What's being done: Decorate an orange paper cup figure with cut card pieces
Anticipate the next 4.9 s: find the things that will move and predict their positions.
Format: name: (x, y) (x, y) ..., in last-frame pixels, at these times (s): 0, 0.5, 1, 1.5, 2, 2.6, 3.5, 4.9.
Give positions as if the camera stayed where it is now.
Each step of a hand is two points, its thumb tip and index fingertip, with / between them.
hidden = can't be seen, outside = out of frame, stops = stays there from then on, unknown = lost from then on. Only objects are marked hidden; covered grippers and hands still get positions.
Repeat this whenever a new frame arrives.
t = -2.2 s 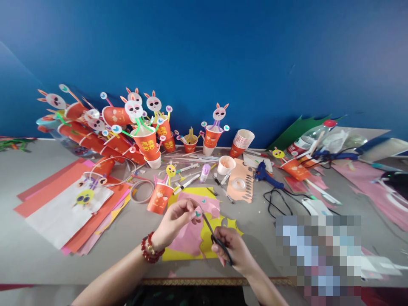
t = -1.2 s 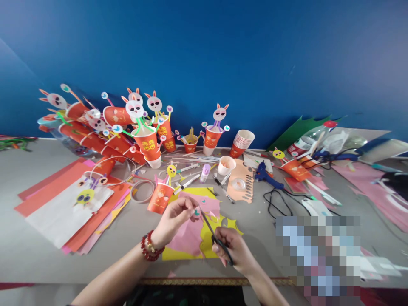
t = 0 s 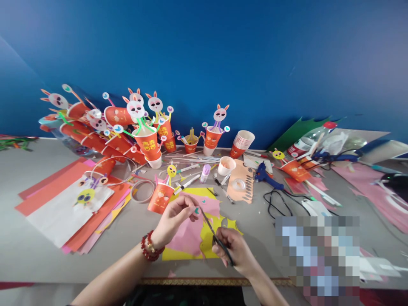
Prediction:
left hand: (195, 206)/(193, 211) (202, 212)/(198, 219) (202, 215)/(198, 220) (201, 213)/(196, 219) (201, 213)/(196, 219) (200, 212)/(193, 217) (200, 214)/(194, 218) (201, 214)/(196, 220)

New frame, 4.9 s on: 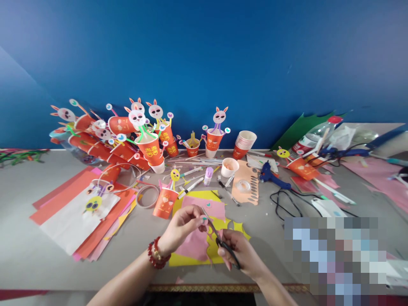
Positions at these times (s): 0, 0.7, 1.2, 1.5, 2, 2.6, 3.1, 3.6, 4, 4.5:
black-handled scissors: (221, 241) (221, 240) (221, 240) (221, 240) (236, 229) (246, 231) (240, 221) (247, 242) stops
small pink card cutout with teal heart: (205, 220) (204, 219) (204, 219) (203, 218) (200, 213) (205, 216) (178, 245) (144, 260) hidden hidden
left hand: (206, 218)/(201, 224) (205, 217)/(199, 224) (204, 217)/(199, 222) (204, 217)/(198, 221) (201, 209)/(196, 215) (204, 214)/(200, 220) (179, 241)/(170, 253) (144, 261)/(141, 265) (201, 212)/(200, 218) (196, 209)/(200, 211)
right hand: (216, 250)/(225, 250) (216, 251)/(227, 250) (216, 250)/(228, 249) (216, 248)/(229, 248) (229, 233)/(235, 242) (253, 241)/(255, 240) (232, 232)/(236, 235) (217, 212)/(215, 211) (212, 204)/(209, 205) (214, 203)/(214, 207)

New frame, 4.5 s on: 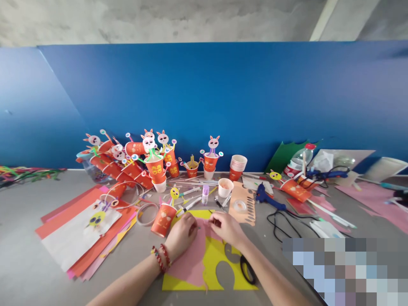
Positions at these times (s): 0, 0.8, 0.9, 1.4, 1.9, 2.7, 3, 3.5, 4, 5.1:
roll of white tape: (147, 214) (147, 214) (147, 214) (147, 214) (147, 214) (148, 215) (139, 207) (197, 219) (193, 222) (194, 224)
left hand: (194, 228)/(197, 231) (196, 227)/(198, 230) (196, 228)/(199, 232) (196, 233)/(198, 237) (196, 231)/(201, 221) (150, 218)/(154, 215) (142, 218)/(143, 214) (197, 233)/(200, 236) (195, 238)/(199, 241) (193, 237)/(194, 242)
right hand: (211, 223)/(211, 228) (214, 225)/(214, 230) (215, 226)/(215, 229) (216, 228)/(212, 229) (214, 222)/(215, 224) (220, 210)/(220, 213) (219, 211)/(218, 215) (210, 233)/(208, 209) (205, 234)/(202, 224) (204, 231)/(203, 226)

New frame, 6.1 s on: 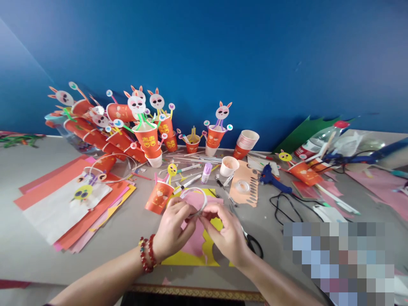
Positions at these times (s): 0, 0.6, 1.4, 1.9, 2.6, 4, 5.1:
roll of white tape: (194, 201) (193, 203) (189, 212) (187, 214) (188, 208) (189, 201) (191, 204)
left hand: (192, 215)/(196, 220) (191, 216)/(195, 223) (193, 226)/(197, 229) (194, 227)/(195, 228) (196, 220)/(196, 221) (195, 216)/(200, 209) (190, 218)/(199, 218)
right hand: (204, 216)/(203, 216) (203, 215)/(202, 221) (212, 202)/(213, 207) (213, 205)/(213, 208) (211, 204)/(210, 205) (205, 212)/(202, 210) (202, 218)/(201, 223)

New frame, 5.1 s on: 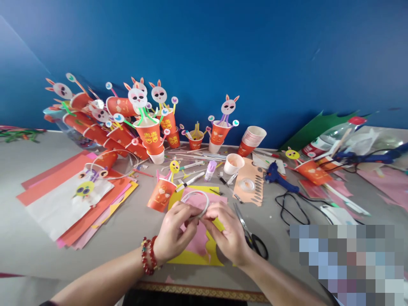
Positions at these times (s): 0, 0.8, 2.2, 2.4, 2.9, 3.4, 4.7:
roll of white tape: (194, 204) (187, 195) (187, 193) (179, 182) (140, 193) stops
left hand: (194, 218)/(202, 217) (181, 200)/(186, 202) (182, 212)/(187, 208) (171, 203)/(177, 196) (144, 200)/(149, 190) (194, 209)/(199, 203) (190, 206)/(191, 212)
right hand: (206, 218)/(205, 223) (210, 208)/(211, 212) (203, 204)/(201, 204) (203, 203)/(201, 202) (203, 203)/(201, 205) (205, 205)/(203, 206) (211, 200)/(209, 207)

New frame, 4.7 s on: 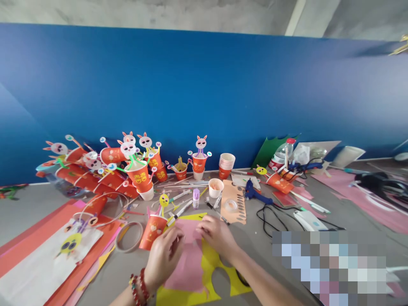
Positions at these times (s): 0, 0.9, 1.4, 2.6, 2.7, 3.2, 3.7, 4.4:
glue stick: (196, 201) (185, 212) (224, 207) (206, 224) (201, 224) stops
purple glue stick cap: (196, 193) (179, 210) hidden (190, 206) stops
orange paper cup figure with yellow face: (153, 231) (153, 231) (153, 231) (168, 232) (174, 231) (187, 243) stops
left hand: (181, 238)/(183, 244) (183, 213)/(187, 208) (193, 208)/(195, 206) (173, 230)/(169, 209) (181, 233)/(177, 209) (194, 257)/(192, 215) (198, 262)/(196, 220) (197, 261)/(197, 223)
right hand: (201, 228)/(200, 236) (185, 220)/(184, 215) (225, 208)/(220, 205) (208, 229)/(200, 218) (205, 231)/(196, 219) (208, 232)/(199, 217) stops

